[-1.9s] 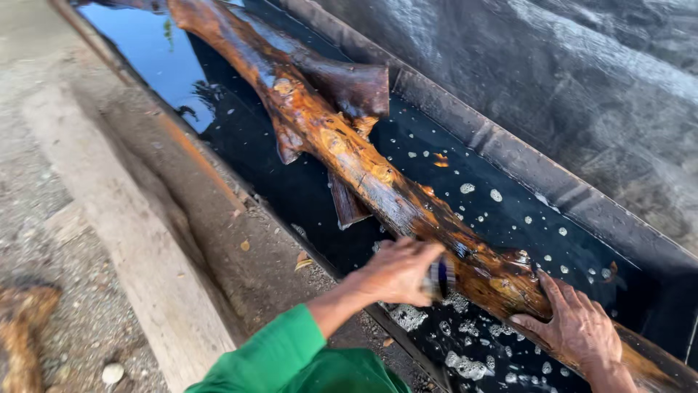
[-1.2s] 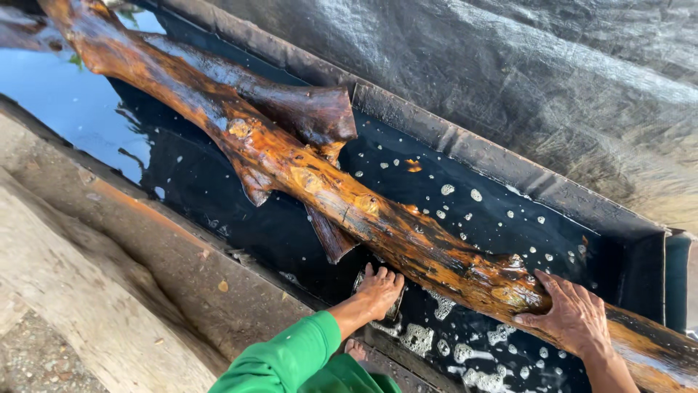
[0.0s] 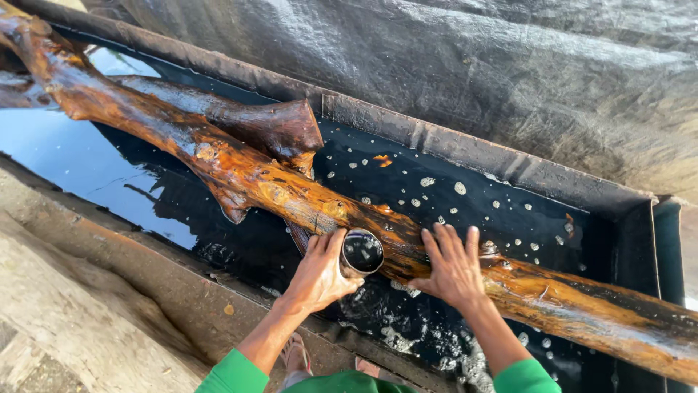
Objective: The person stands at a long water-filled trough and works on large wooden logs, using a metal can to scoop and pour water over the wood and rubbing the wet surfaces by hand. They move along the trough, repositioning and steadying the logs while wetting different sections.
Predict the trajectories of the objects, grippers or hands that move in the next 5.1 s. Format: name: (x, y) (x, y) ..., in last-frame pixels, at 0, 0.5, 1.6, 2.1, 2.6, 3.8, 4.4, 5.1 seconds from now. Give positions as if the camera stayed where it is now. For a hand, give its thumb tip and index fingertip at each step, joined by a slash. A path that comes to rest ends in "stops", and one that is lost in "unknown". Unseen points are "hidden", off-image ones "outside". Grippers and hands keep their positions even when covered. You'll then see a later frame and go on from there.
metal tin can: (359, 254) (384, 242) (331, 223) (283, 200) (261, 212) (282, 244) (271, 217) (302, 251)
left hand: (358, 283)/(343, 229) (383, 271)/(374, 217) (336, 242)/(330, 194) (282, 216)/(284, 170) (269, 239)/(243, 186) (274, 269)/(272, 219) (269, 238)/(263, 194) (299, 276)/(298, 227)
right hand: (409, 287)/(427, 226) (396, 275)/(424, 218) (398, 275)/(427, 221) (400, 276)/(430, 221) (403, 276)/(433, 221) (411, 279)/(438, 222) (421, 283)/(447, 227) (422, 286)/(448, 230)

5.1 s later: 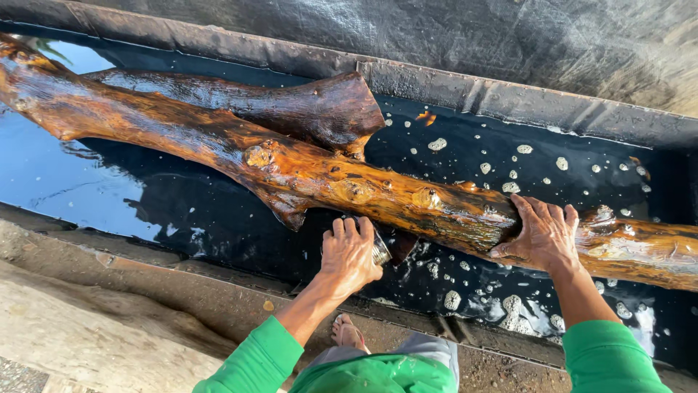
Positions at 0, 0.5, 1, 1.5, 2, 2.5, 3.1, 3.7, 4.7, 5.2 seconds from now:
metal tin can: (370, 246) (314, 252) (346, 257) (364, 242) (336, 222) (279, 196) (277, 216) (333, 250) (316, 191) (327, 187)
left hand: (373, 272)/(360, 221) (321, 269)/(329, 232) (353, 276)/(360, 238) (376, 252)/(346, 217) (351, 213)/(336, 206) (296, 178)/(265, 192) (294, 211)/(269, 197) (348, 257)/(352, 227) (324, 219)/(292, 172) (332, 208)/(321, 156)

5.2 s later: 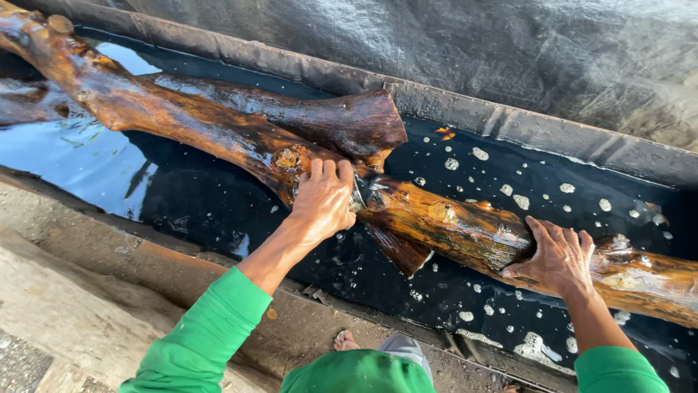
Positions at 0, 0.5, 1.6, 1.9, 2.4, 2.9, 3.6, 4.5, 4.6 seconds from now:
metal tin can: (344, 193) (383, 193) (345, 260) (342, 264) (366, 257) (390, 208) (429, 199) (359, 269) (357, 269)
left hand: (346, 214)/(341, 164) (391, 204)/(402, 169) (334, 276)/(348, 241) (338, 280)/(353, 249) (357, 281)/(361, 229) (379, 233)/(378, 178) (424, 222)/(434, 173) (350, 290)/(356, 236) (344, 289)/(354, 240)

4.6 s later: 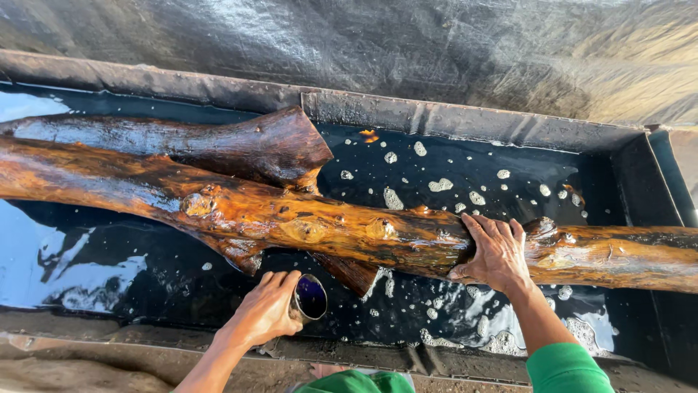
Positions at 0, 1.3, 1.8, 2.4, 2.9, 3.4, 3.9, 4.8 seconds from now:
metal tin can: (305, 299) (329, 263) (370, 227) (344, 264) (290, 282) (247, 234) (206, 205) (256, 115)
left hand: (295, 325)/(296, 268) (326, 298)/(310, 227) (366, 258)/(356, 195) (347, 301)/(318, 234) (294, 318)/(266, 257) (245, 263)/(238, 206) (206, 234)/(187, 182) (282, 127)/(287, 90)
right hand: (453, 278)/(465, 214) (405, 267)/(410, 211) (403, 263)/(405, 215) (401, 258)/(414, 212) (396, 255)/(413, 209) (288, 254)/(303, 196) (295, 252)/(307, 195) (287, 254)/(304, 199)

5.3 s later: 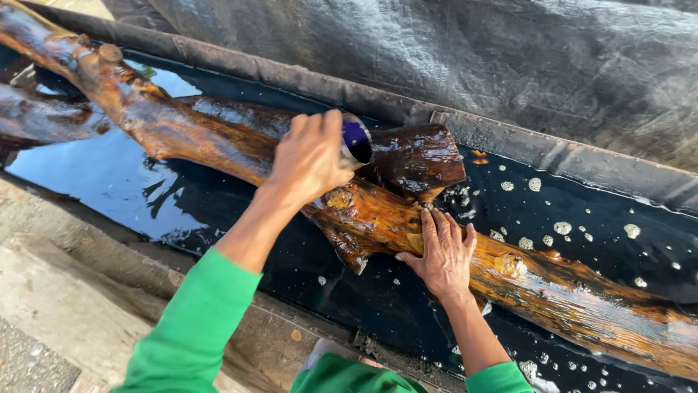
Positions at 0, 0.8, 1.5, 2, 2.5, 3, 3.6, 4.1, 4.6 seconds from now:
metal tin can: (347, 143) (271, 236) (273, 245) (276, 234) (284, 234) (312, 230) (329, 228) (330, 227) (335, 221)
left hand: (344, 176)/(332, 125) (277, 256)/(264, 214) (276, 261)/(282, 230) (273, 258)/(264, 244) (284, 250)/(266, 232) (319, 235)/(306, 206) (337, 231)/(330, 198) (341, 229)/(341, 190) (344, 222)/(346, 182)
right hand: (400, 258)/(427, 210) (410, 262)/(439, 214) (416, 260)/(449, 214) (414, 262)/(448, 215) (374, 248)/(407, 192) (358, 241)/(400, 190) (360, 240)/(397, 197) stops

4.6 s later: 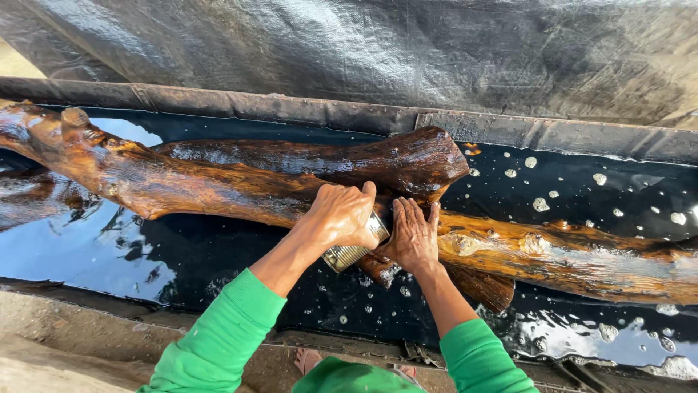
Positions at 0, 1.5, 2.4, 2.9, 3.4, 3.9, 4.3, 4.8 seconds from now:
metal tin can: (356, 239) (375, 226) (276, 274) (274, 277) (276, 278) (266, 268) (255, 262) (248, 262)
left hand: (365, 238)/(356, 198) (382, 237)/(378, 191) (286, 286)/(273, 255) (289, 278)/(269, 253) (286, 271)/(264, 261) (273, 273)/(264, 265) (264, 262)/(256, 263) (258, 261)/(250, 266)
right hand: (370, 249)/(398, 199) (383, 248)/(404, 197) (395, 253)/(416, 195) (390, 253)/(412, 195) (389, 253)/(410, 198) (394, 248)/(422, 195) (347, 234)/(365, 178) (310, 234)/(327, 174)

